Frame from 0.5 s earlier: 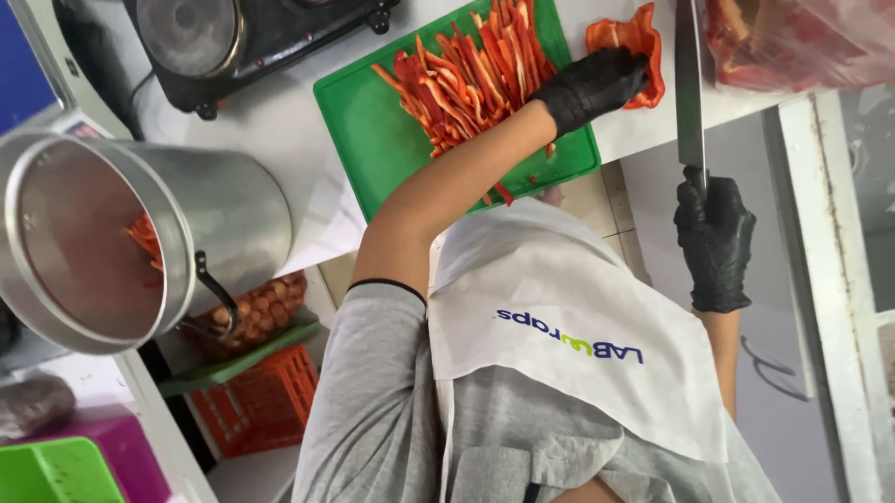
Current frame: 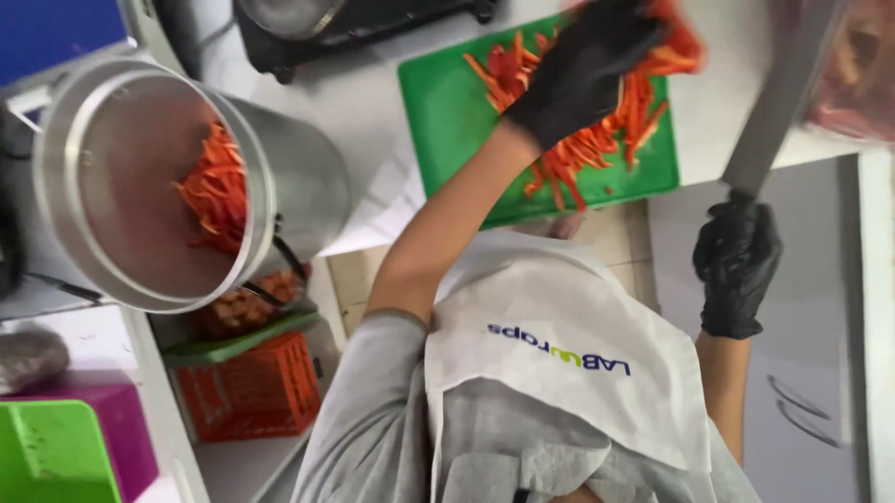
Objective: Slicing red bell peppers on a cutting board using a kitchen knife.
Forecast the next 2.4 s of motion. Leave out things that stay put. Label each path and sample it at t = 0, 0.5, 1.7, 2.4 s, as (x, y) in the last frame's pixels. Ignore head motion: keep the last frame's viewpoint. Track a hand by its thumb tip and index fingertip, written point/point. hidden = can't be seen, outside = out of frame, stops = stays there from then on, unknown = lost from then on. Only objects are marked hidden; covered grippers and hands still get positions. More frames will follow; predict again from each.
kitchen knife: (771, 112) (554, 186) (493, 185) (492, 203)
large red bell pepper piece: (660, 35) (459, 176) (474, 178) (479, 196)
left hand: (606, 80)/(649, 42) (456, 199)/(475, 183) (487, 206)/(488, 196) (479, 227)/(494, 211)
right hand: (731, 211)/(706, 215) (582, 241)/(598, 250) (523, 241)/(535, 246) (523, 256)/(541, 268)

